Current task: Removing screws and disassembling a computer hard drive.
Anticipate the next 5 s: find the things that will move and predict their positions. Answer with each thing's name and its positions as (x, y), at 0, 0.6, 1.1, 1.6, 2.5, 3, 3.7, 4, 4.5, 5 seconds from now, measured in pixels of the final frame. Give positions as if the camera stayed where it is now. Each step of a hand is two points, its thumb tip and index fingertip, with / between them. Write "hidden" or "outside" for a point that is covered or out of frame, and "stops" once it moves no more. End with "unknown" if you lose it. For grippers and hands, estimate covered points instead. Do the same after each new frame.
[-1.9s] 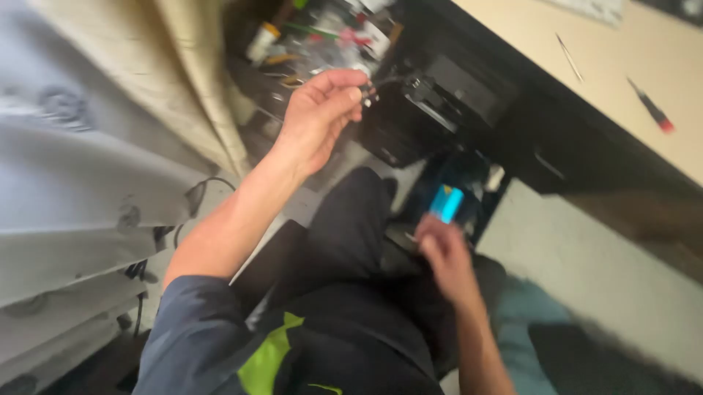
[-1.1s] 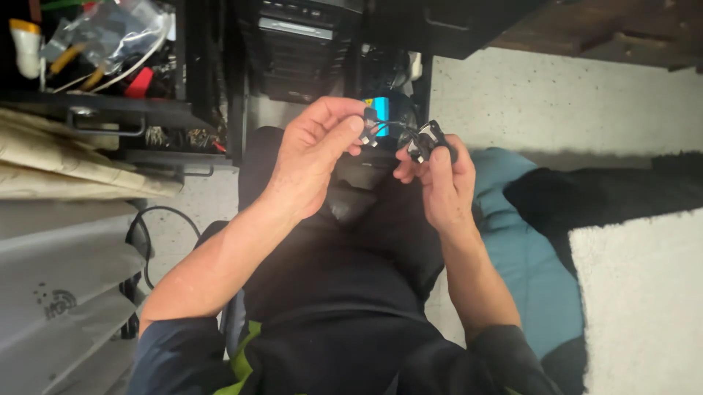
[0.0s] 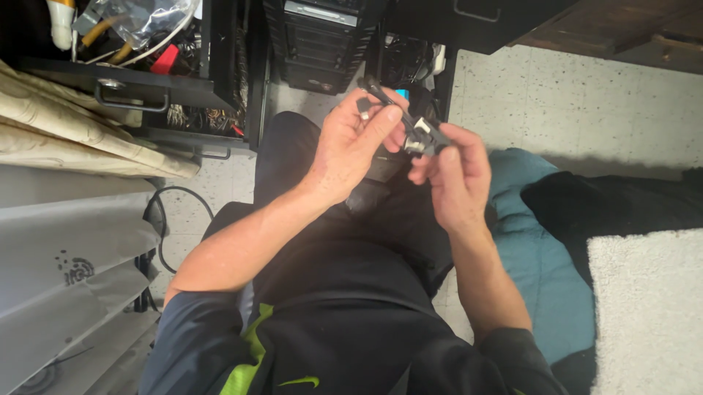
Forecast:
black multi-connector cable bundle: (406, 121) (405, 133) (405, 133) (404, 134) (407, 133) (403, 130) (409, 136) (416, 138) (417, 137) (443, 155)
left hand: (394, 113)/(401, 104) (403, 127)/(406, 117) (405, 125)/(401, 119) (403, 128)/(402, 120) (391, 111)/(401, 111) (391, 115)/(388, 108) (385, 137)/(393, 124) (394, 140)/(397, 118) (394, 139)/(396, 127) (417, 173)/(422, 167)
right hand: (444, 151)/(439, 130) (396, 171)/(428, 118) (395, 165)/(419, 127) (398, 162)/(420, 137) (415, 157)/(414, 140) (418, 150)/(421, 132) (420, 143)/(430, 128) (426, 142)/(436, 127) (426, 143)/(432, 124) (465, 136)/(478, 134)

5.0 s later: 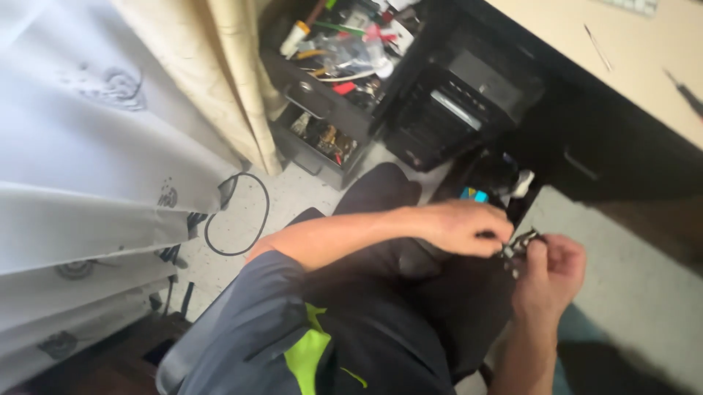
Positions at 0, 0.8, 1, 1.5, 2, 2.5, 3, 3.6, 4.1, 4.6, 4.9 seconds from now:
black multi-connector cable bundle: (516, 246) (538, 246) (511, 225) hidden hidden hidden hidden hidden hidden hidden hidden
teal and black hard drive: hidden hidden hidden hidden hidden hidden hidden hidden outside (424, 44) (510, 209)
left hand: (496, 247)/(501, 245) (526, 250)/(536, 248) (516, 214)/(517, 216) (350, 19)/(345, 11) (345, 13)/(339, 3) outside outside outside outside (400, 39)/(401, 49) (484, 197)/(489, 203)
right hand: (537, 241)/(549, 245) (534, 255)/(558, 255) (501, 259)/(528, 244) (483, 291)/(490, 277) (469, 292)/(475, 279) (467, 296)/(473, 285) (467, 301)/(470, 294) (465, 288)/(470, 279) (448, 298)/(450, 286) (462, 282)/(461, 272) (522, 258)/(522, 240)

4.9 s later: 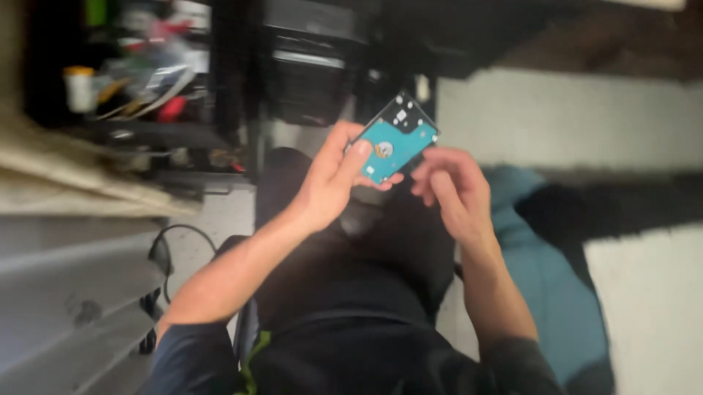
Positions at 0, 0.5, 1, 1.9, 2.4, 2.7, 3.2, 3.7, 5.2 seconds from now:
teal and black hard drive: (393, 139) (423, 172) (424, 170) (426, 163) (426, 163) (427, 161) (428, 159) (399, 166) (378, 161)
left hand: (361, 143)/(375, 143) (400, 183)/(407, 174) (403, 196)/(409, 173) (406, 196)/(414, 165) (403, 195)/(414, 164) (405, 192)/(414, 161) (406, 192)/(416, 162) (381, 159)/(387, 144) (368, 146)/(378, 144)
right hand: (437, 172)/(429, 155) (457, 168)/(452, 166) (457, 168)/(453, 164) (464, 159)/(457, 161) (463, 165)/(460, 164) (464, 162)/(460, 161) (467, 163)/(462, 161) (405, 190)/(402, 178) outside

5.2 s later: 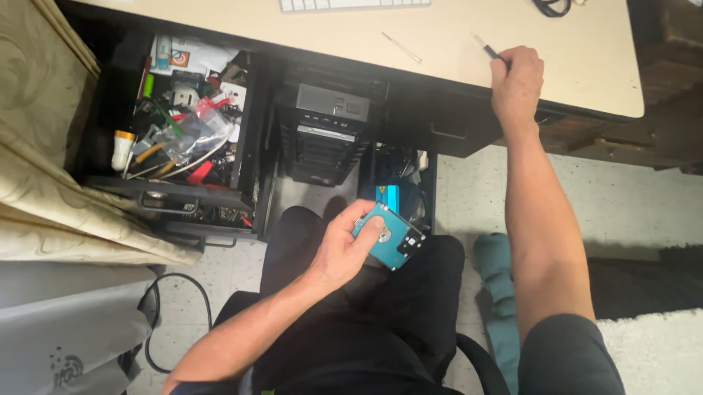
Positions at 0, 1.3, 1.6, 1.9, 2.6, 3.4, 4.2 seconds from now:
teal and black hard drive: (388, 236) (397, 297) (397, 306) (396, 306) (395, 303) (392, 303) (390, 314)
black screwdriver with red cap: (494, 56) (459, 286) (461, 298) (460, 297) (456, 298) (455, 304) (450, 307)
left hand: (379, 222)/(388, 219) (375, 297)/(385, 280) (371, 307)/(386, 292) (369, 309)/(387, 292) (378, 307)/(388, 292) (365, 302)/(383, 293) (378, 308)/(387, 290)
right hand: (496, 62)/(503, 59) (441, 299)/(440, 292) (445, 307)/(443, 300) (443, 308)/(443, 301) (438, 304)/(440, 300) (433, 307)/(437, 303) (461, 320)/(466, 309)

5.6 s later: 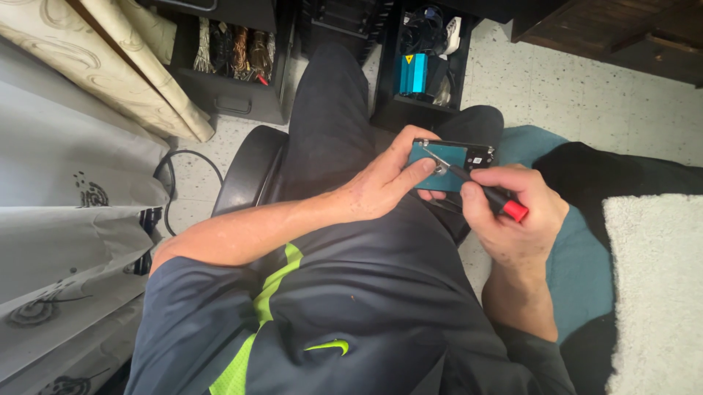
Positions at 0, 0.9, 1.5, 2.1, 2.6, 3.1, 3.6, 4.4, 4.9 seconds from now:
teal and black hard drive: (450, 167) (448, 165) (444, 162) (435, 155) (428, 141) (429, 145) (433, 144) (429, 135) (418, 141)
black screwdriver with red cap: (479, 187) (474, 187) (472, 188) (466, 186) (459, 179) (462, 182) (465, 184) (517, 109) outside
left hand: (430, 163)/(440, 149) (432, 162)/(441, 144) (430, 160)/(436, 140) (425, 157)/(425, 135) (419, 151)/(417, 125) (421, 154)/(416, 129) (422, 153)/(418, 127) (420, 140)/(420, 130) (418, 138)/(416, 137)
right hand: (465, 182)/(486, 173) (458, 180)/(477, 173) (453, 182)/(470, 174) (452, 178)/(466, 170) (449, 179)/(467, 163) (452, 174)/(465, 169) (450, 179)/(460, 173) (501, 125)/(528, 101) outside

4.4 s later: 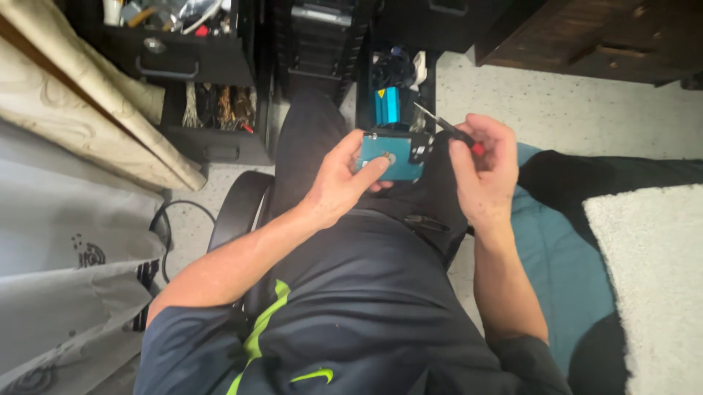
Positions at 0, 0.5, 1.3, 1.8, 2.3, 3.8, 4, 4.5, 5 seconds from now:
teal and black hard drive: (393, 157) (386, 163) (368, 160) (357, 162) (354, 173) (404, 186) (403, 187) (401, 185) (396, 178)
black screwdriver with red cap: (453, 131) outside outside outside outside hidden hidden hidden hidden
thin silver precision screwdriver: hidden hidden outside outside (396, 53) (435, 167) stops
left hand: (385, 162)/(385, 153) (384, 160)/(384, 159) (366, 156)/(366, 157) (354, 158)/(354, 156) (350, 168)/(351, 165) (404, 185)/(411, 150) (404, 186)/(408, 150) (402, 185)/(404, 150) (399, 182)/(392, 156)
right hand: (456, 141)/(475, 119) outside outside outside (410, 65)/(401, 56) (436, 169)/(443, 168) (434, 168)/(440, 167) (430, 167)/(438, 167) (428, 165)/(438, 163)

